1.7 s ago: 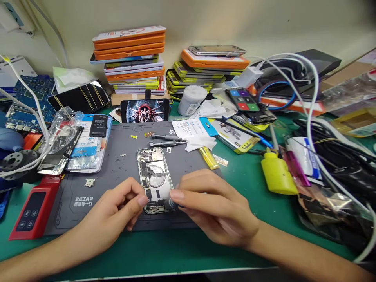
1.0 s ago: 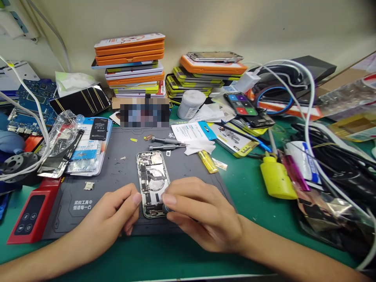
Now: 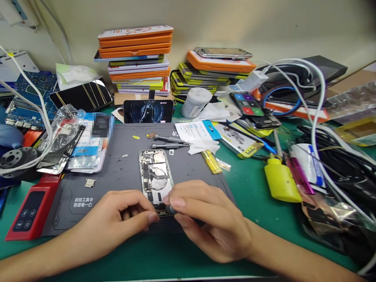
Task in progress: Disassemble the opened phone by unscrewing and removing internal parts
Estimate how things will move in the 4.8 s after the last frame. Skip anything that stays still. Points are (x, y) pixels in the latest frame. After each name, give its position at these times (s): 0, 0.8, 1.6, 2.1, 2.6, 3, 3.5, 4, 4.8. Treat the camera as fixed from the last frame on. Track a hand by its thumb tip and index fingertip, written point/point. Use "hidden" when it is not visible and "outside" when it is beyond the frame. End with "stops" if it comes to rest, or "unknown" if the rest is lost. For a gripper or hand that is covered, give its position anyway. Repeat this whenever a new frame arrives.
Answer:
thick gray precision screwdriver: (170, 208) (170, 207) (169, 209) (169, 209) (170, 209) (194, 170) (180, 199) (173, 203) (179, 209)
left hand: (156, 215)/(149, 228) (147, 194)/(138, 222) (158, 220)/(154, 226) (149, 204)/(144, 224) (150, 197)/(144, 214) (158, 213)/(151, 216) (154, 198)/(150, 212) stops
right hand: (183, 214)/(165, 206) (177, 213)/(162, 199) (177, 215)/(162, 203) (176, 214)/(161, 202) (179, 213)/(163, 202) (196, 176)/(207, 138) (181, 209)/(185, 185) (183, 210)/(167, 189) (183, 223)/(160, 212)

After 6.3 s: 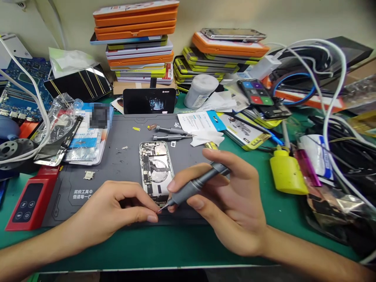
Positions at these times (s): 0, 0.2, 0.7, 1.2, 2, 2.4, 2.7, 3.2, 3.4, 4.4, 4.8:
thick gray precision screwdriver: (193, 187) (190, 188) (184, 184) (180, 179) (175, 180) (176, 180) (190, 173) (193, 194) (187, 198) (201, 197) (192, 198)
left hand: (158, 216)/(158, 217) (159, 217)/(160, 219) (160, 217)/(160, 219) (159, 219)/(164, 217) (158, 219)/(158, 221) (158, 220)/(160, 222) (157, 209)/(156, 214) (152, 192)/(151, 210) (152, 193)/(151, 212) (150, 193)/(150, 211) (149, 197)/(150, 214)
right hand: (195, 200)/(210, 157) (194, 199)/(206, 155) (188, 194)/(194, 153) (186, 181)/(186, 146) (181, 184)/(176, 146) (180, 181)/(176, 146) (196, 172)/(190, 135) (196, 204)/(197, 177) (192, 208)/(190, 185) (208, 213)/(189, 198) (208, 212)/(181, 205)

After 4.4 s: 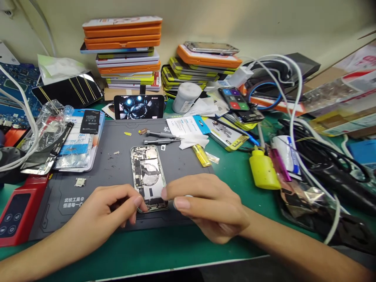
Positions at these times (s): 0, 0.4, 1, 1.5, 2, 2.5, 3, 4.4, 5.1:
thick gray precision screwdriver: (186, 198) (179, 199) (177, 203) (176, 205) (184, 180) (182, 173) (180, 172) (180, 171) (162, 200)
small silver metal phone part: (80, 182) (80, 182) (80, 182) (79, 186) (78, 192) (122, 190) (126, 196) hidden (141, 193)
left hand: (142, 197)/(143, 215) (141, 201)/(143, 218) (143, 224)/(138, 229) (69, 200)/(71, 191) (76, 199)/(76, 192) (122, 198)/(119, 190) (118, 200)/(129, 196) (137, 206)/(134, 198) (126, 208)/(139, 197)
right hand: (194, 212)/(173, 200) (194, 212)/(168, 206) (185, 203)/(170, 203) (176, 204)/(170, 201) (188, 172)/(184, 148) (188, 164)/(181, 142) (185, 161)/(177, 141) (183, 158)/(173, 143) (162, 187)/(153, 193)

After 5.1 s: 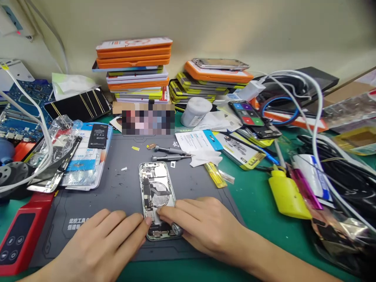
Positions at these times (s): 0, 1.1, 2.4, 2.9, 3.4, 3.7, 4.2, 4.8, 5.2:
thick gray precision screwdriver: (176, 228) (176, 233) (172, 237) (169, 237) (197, 171) (196, 168) (184, 174) (193, 169) (190, 174)
left hand: (135, 237)/(149, 222) (129, 239)/(148, 226) (129, 242)/(147, 227) (130, 240)/(147, 227) (155, 264)/(151, 221) (146, 246)/(149, 221) (149, 234)/(151, 215) (151, 240)/(153, 215) (152, 248)/(150, 217)
right hand: (176, 213)/(164, 217) (175, 215)/(156, 213) (168, 225)/(156, 213) (170, 220)/(155, 216) (189, 176)/(187, 150) (192, 174)/(186, 151) (182, 180)/(189, 152) (197, 162)/(195, 141) (192, 170)/(195, 143)

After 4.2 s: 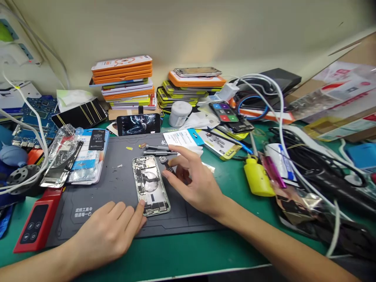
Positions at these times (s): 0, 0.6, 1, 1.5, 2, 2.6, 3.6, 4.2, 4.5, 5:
thick gray precision screwdriver: (168, 166) (176, 162) (174, 167) (172, 162) (173, 161) hidden (171, 183) stops
slim gray precision screwdriver: (159, 153) (159, 153) (159, 153) (159, 153) (159, 153) (159, 153) (150, 154) (144, 151) (109, 190) (142, 174)
left hand: (142, 216)/(143, 202) (144, 222)/(145, 201) (145, 228)/(143, 204) (142, 217)/(142, 204) (139, 206)/(142, 201) (139, 209)/(143, 204) (138, 228)/(133, 236) (138, 230)/(133, 238) (139, 230)/(138, 231) (140, 230)/(133, 238)
right hand: (167, 171)/(168, 148) (177, 156)/(175, 139) (173, 163)/(174, 141) (171, 163)/(170, 139) (170, 168)/(170, 143) (173, 176)/(162, 166) (156, 149)/(154, 151) (143, 154)/(142, 150) (112, 193)/(98, 191) (148, 165)/(146, 151)

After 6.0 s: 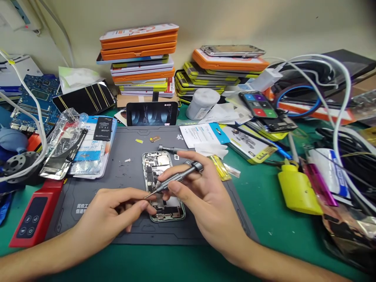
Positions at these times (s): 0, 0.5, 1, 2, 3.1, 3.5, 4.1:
slim gray precision screwdriver: (175, 179) (173, 179) (171, 179) (178, 189) (159, 205) (156, 192) (161, 203)
left hand: (145, 205)/(158, 202) (142, 202)/(156, 198) (143, 201)/(158, 196) (145, 220)/(155, 217) (147, 226)/(154, 222) (148, 226)/(154, 223) (147, 218)/(152, 209)
right hand: (170, 179)/(179, 158) (171, 179)/(178, 158) (170, 178)/(175, 160) (168, 196)/(185, 177) (174, 213)/(153, 192) (179, 214)/(154, 191) (176, 209)/(151, 193)

